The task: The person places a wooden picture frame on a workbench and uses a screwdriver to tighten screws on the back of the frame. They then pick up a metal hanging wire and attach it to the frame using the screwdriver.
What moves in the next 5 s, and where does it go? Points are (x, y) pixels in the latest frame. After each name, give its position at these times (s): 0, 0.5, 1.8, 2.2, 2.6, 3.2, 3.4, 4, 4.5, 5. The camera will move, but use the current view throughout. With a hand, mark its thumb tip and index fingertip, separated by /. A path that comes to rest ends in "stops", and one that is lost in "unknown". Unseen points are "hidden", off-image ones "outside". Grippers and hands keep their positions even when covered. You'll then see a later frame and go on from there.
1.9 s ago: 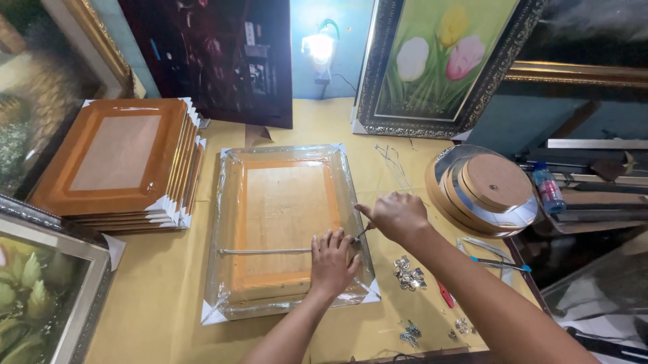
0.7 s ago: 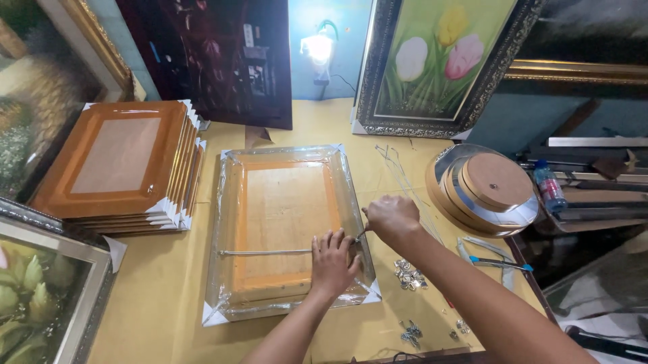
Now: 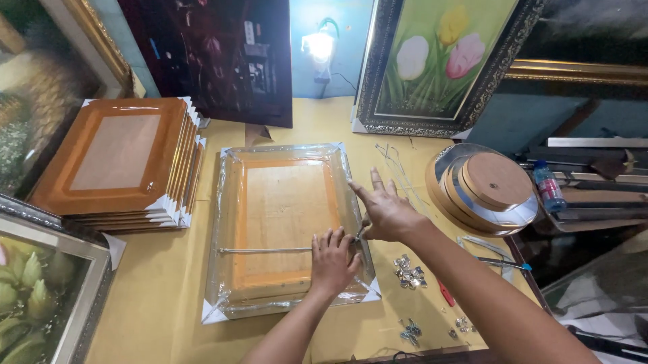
red-collared screwdriver: (364, 229) (366, 225) (364, 221) (369, 221) (373, 220) (377, 223) (374, 223) (365, 226) (369, 227) (364, 236)
right hand: (366, 232)/(351, 186) (367, 222)/(367, 197) (376, 214)/(368, 220) (360, 203)/(383, 208) (373, 218)/(374, 206) (383, 220)/(388, 211) (373, 211)/(381, 203) (363, 223)/(382, 196) (370, 228)/(372, 222) (355, 217)/(378, 217)

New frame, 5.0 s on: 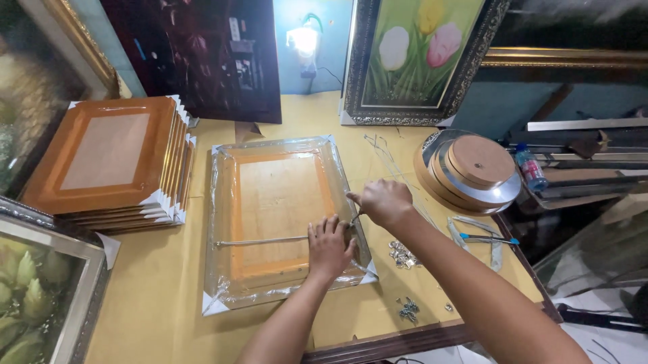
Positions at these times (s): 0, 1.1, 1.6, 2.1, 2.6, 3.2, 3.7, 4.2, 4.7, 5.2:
red-collared screwdriver: (358, 214) (363, 212) (363, 212) (365, 213) (361, 211) (363, 209) (365, 205) (365, 200) stops
right hand: (348, 196)/(371, 196) (362, 203)/(373, 205) (365, 212)/(355, 202) (371, 211)/(374, 209) (364, 210)/(351, 178) (362, 206)/(360, 208) (355, 190)/(373, 192) (368, 201)/(366, 193) (370, 200)/(372, 193) (373, 198)/(366, 196)

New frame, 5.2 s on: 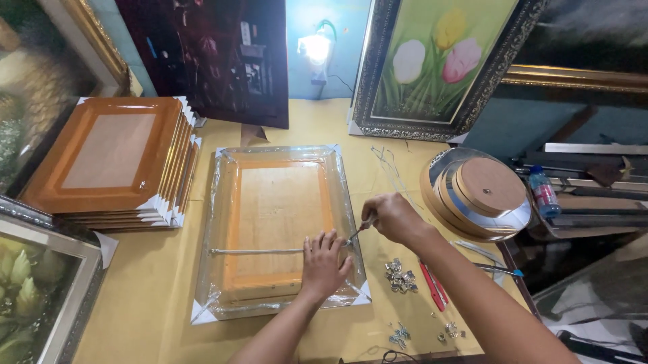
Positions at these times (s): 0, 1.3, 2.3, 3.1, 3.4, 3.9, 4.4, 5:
red-collared screwdriver: (366, 224) (354, 232) (364, 224) (364, 224) (359, 227) (380, 204) (378, 223) (375, 222)
right hand: (372, 222)/(365, 220) (344, 222)/(359, 191) (355, 208)/(382, 200) (361, 237)/(358, 192) (359, 229)/(364, 207) (387, 203)/(376, 201) (374, 238)/(383, 238) (347, 232)/(355, 240)

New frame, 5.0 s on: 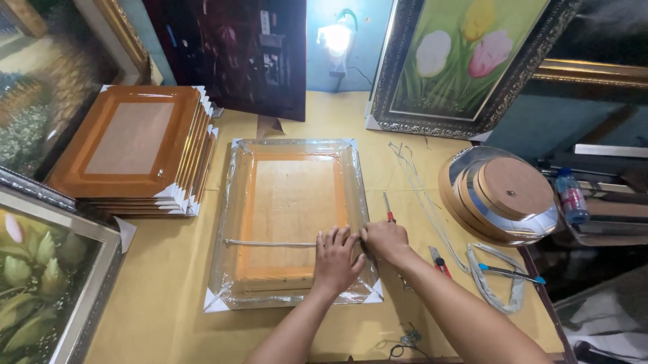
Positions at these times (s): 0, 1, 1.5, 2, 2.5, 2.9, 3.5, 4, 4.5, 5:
left hand: (362, 258)/(357, 240) (357, 254)/(353, 248) (354, 249)/(354, 247) (355, 247)/(354, 245) (356, 249)/(355, 247) (357, 255)/(357, 249) (361, 255)/(359, 246) (360, 255)/(357, 246) (361, 272)/(358, 249) (270, 304)/(266, 295)
right hand: (362, 229)/(370, 238) (368, 245)/(368, 238) (360, 250)/(359, 244) (356, 243)/(358, 234) (377, 244)/(378, 236) (458, 283)/(465, 277) (459, 332)/(461, 321) (429, 332)/(423, 320) (426, 302)/(417, 291) (340, 282)/(336, 280)

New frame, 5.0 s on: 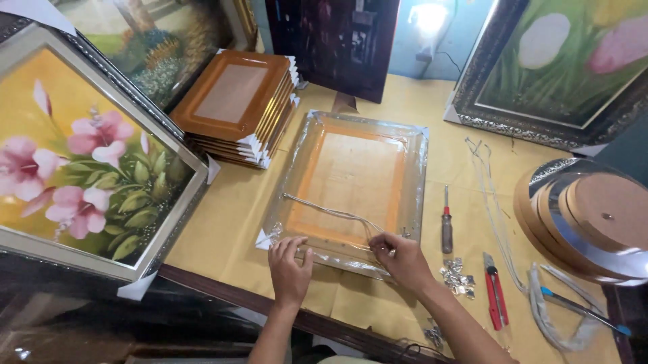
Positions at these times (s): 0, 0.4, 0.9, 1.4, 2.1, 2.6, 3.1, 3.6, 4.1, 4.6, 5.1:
red-collared screwdriver: (447, 223) (443, 216) (409, 197) (314, 188) (307, 185) (301, 184) (300, 183) (291, 179) (282, 175) stops
left hand: (308, 250)/(307, 241) (300, 232)/(302, 220) (284, 226)/(286, 209) (273, 212)/(272, 190) (269, 215)/(274, 193) (268, 215)/(271, 194) (268, 216)/(271, 193) (268, 215)/(272, 191) (266, 214)/(270, 191) (277, 199)/(255, 189) (272, 194)/(271, 197)
right hand: (375, 249)/(371, 247) (429, 228)/(440, 219) (385, 206)/(397, 202) (302, 188)/(306, 184) (290, 174)/(298, 176) (282, 173)/(290, 176) (282, 172)/(292, 178) (265, 162)/(281, 174) (266, 170)/(260, 169) (242, 146)/(277, 140) (261, 169)/(267, 163)

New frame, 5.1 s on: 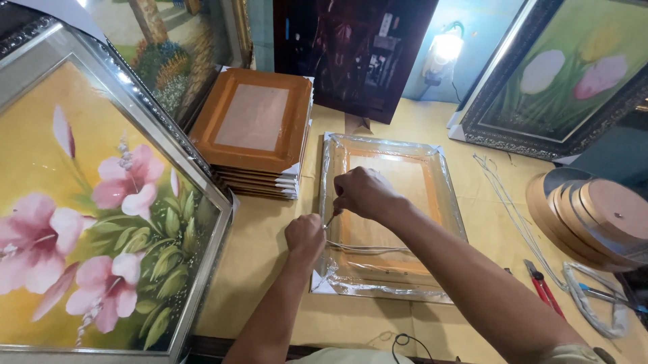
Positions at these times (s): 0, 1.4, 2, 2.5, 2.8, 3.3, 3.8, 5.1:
left hand: (317, 230)/(316, 233) (325, 231)/(326, 241) stops
right hand: (339, 206)/(343, 198) (311, 205)/(328, 150) (325, 202)/(325, 209) (334, 200)/(347, 194) (333, 205)/(333, 196) (318, 192)/(342, 210) (326, 211)/(324, 211) (341, 198)/(354, 190)

